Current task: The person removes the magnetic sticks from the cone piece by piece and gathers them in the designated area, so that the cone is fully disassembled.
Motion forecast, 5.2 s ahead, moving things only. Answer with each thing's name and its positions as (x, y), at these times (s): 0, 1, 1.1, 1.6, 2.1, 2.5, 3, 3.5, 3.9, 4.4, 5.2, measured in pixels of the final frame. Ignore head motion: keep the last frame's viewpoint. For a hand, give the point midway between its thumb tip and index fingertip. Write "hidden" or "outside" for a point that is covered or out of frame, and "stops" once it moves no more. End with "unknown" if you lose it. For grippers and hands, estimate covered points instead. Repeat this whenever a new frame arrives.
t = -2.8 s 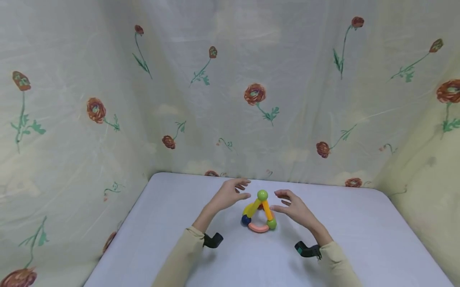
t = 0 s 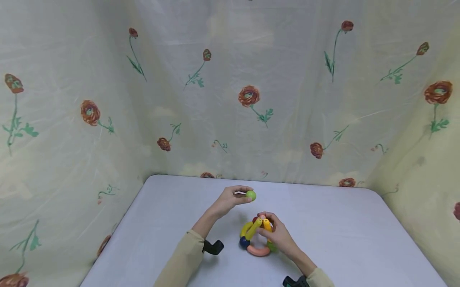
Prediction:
straight yellow stick: (253, 229) (253, 229) (253, 229) (253, 229) (252, 229) (248, 229) (228, 234) (228, 240) stops
straight orange stick: (269, 230) (269, 230) (268, 230) (268, 229) (269, 228) (269, 228) (269, 228) (269, 228) (272, 228) (279, 228) (283, 229)
straight pink stick: (262, 218) (262, 217) (262, 217) (261, 217) (261, 218) (261, 218) (261, 218) (261, 218) (260, 220) (257, 222) (256, 238)
left hand: (256, 191) (255, 194) (254, 194) (248, 202) (259, 218) (255, 216) (229, 227) (229, 231) (259, 214) (262, 217) (260, 229)
right hand: (260, 215) (260, 215) (261, 215) (262, 213) (262, 213) (262, 213) (262, 213) (262, 212) (267, 214) (276, 218) (281, 219)

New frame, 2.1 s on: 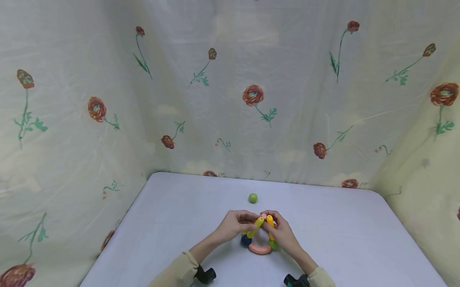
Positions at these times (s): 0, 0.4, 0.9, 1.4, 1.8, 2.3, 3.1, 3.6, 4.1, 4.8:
straight yellow stick: (254, 227) (250, 227) (231, 232) (230, 238) stops
straight orange stick: (271, 227) (271, 227) (271, 227) (271, 227) (274, 227) (281, 227) (285, 228) (294, 244) (289, 246) hidden
straight pink stick: (263, 217) (263, 217) (264, 217) (263, 217) (262, 219) (259, 221) (258, 237) stops
left hand: (262, 217) (257, 215) (231, 225) (231, 229) (261, 213) (264, 216) (262, 228) (260, 226) (255, 221) (237, 233)
right hand: (264, 212) (264, 212) (264, 212) (264, 211) (270, 213) (278, 217) (283, 218) (290, 232) (275, 227) (271, 231)

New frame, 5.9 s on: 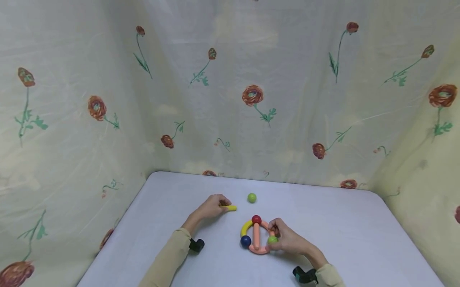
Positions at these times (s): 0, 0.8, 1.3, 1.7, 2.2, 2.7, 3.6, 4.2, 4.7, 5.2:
straight orange stick: hidden hidden hidden hidden hidden hidden (284, 242) (285, 243) (292, 237) (305, 210)
straight pink stick: (257, 236) (256, 237) (258, 236) (258, 231) (251, 222) (224, 219) stops
left hand: (235, 203) (259, 223) (263, 226) (262, 223) (253, 218) (226, 215) (255, 226) stops
right hand: (269, 230) (270, 231) (270, 231) (269, 230) (270, 230) (269, 231) (277, 232) (280, 236) (286, 232) (298, 206)

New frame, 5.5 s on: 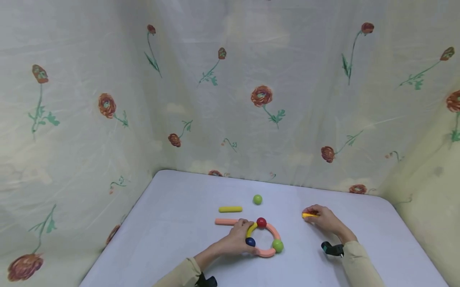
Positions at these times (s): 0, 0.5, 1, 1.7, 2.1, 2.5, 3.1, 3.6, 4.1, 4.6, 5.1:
green ball: (277, 246) (277, 246) (278, 244) (278, 232) (272, 224) stops
dark blue ball: (250, 242) (250, 242) (250, 244) (260, 248) (273, 250) stops
red ball: (261, 222) (261, 222) (261, 223) (253, 224) (251, 233) stops
curved pink stick: (265, 254) (265, 254) (265, 253) (275, 246) (280, 238) (279, 237) (278, 238) (279, 237) (281, 240) (307, 245) (313, 243)
curved pink stick: (272, 230) (272, 230) (273, 230) (266, 223) (259, 223) stops
curved yellow stick: (251, 229) (251, 229) (251, 230) (250, 236) (257, 247) stops
left hand: (261, 231) (261, 213) (260, 219) (260, 226) (262, 234) (262, 236) (264, 230) stops
right hand: (303, 210) (284, 220) (275, 233) (278, 225) (276, 217) (275, 217) (278, 224) (280, 224) (282, 223) (303, 228) (298, 224)

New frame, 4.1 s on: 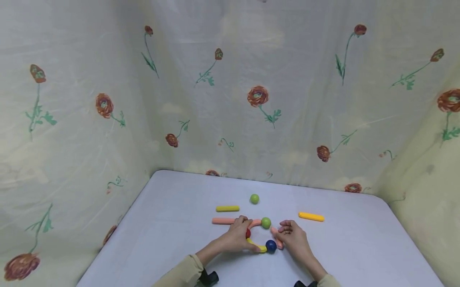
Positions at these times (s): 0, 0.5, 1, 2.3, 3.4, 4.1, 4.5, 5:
green ball: (266, 223) (266, 223) (266, 223) (266, 223) (266, 223) (266, 223) (264, 224) (251, 226)
dark blue ball: (271, 246) (271, 246) (271, 246) (274, 242) (269, 201) stops
red ball: (247, 234) (247, 234) (247, 234) (247, 234) (247, 234) (247, 234) (248, 239) (263, 250)
curved pink stick: (277, 238) (303, 243) (309, 240) stops
curved pink stick: (254, 222) (254, 222) (254, 222) (254, 222) (254, 222) (257, 223) (254, 227) (253, 242)
curved yellow stick: (255, 246) (255, 246) (255, 246) (255, 246) (255, 246) (254, 246) (262, 251) (275, 243)
left hand: (261, 228) (261, 229) (261, 229) (261, 228) (261, 228) (259, 219) (258, 221) (257, 236)
right hand: (279, 222) (300, 226) (295, 223) (275, 234) (272, 196) (262, 236) (270, 244) (276, 230)

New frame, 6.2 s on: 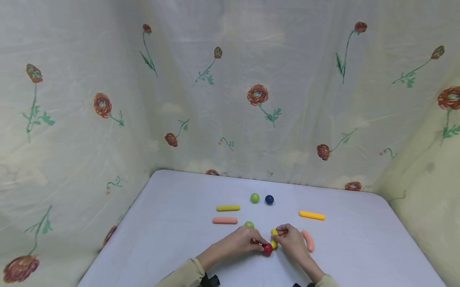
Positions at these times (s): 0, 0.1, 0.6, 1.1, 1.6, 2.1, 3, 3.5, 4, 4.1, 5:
green ball: (249, 226) (248, 226) (248, 227) (248, 227) (248, 227) (248, 227) (248, 227) (248, 227) (248, 227) (244, 232) (256, 248)
red ball: (267, 250) (266, 249) (267, 250) (267, 250) (266, 247) (269, 240) (283, 203) stops
curved pink stick: hidden hidden hidden hidden (256, 246) (257, 246) (258, 246) (258, 246) (254, 244) (254, 245) (266, 240)
curved yellow stick: (275, 240) (274, 240) (278, 239) (292, 242) (292, 241) (292, 241) (292, 241) (292, 241) (292, 241) hidden hidden
left hand: (269, 241) (269, 240) (268, 240) (268, 240) (260, 238) (263, 239) (263, 240) (263, 240) (250, 222) (249, 224) (260, 240)
right hand: (277, 228) (277, 228) (280, 228) (294, 229) (268, 237) (269, 232) (284, 199) (284, 197) (265, 220) (261, 230) (269, 229)

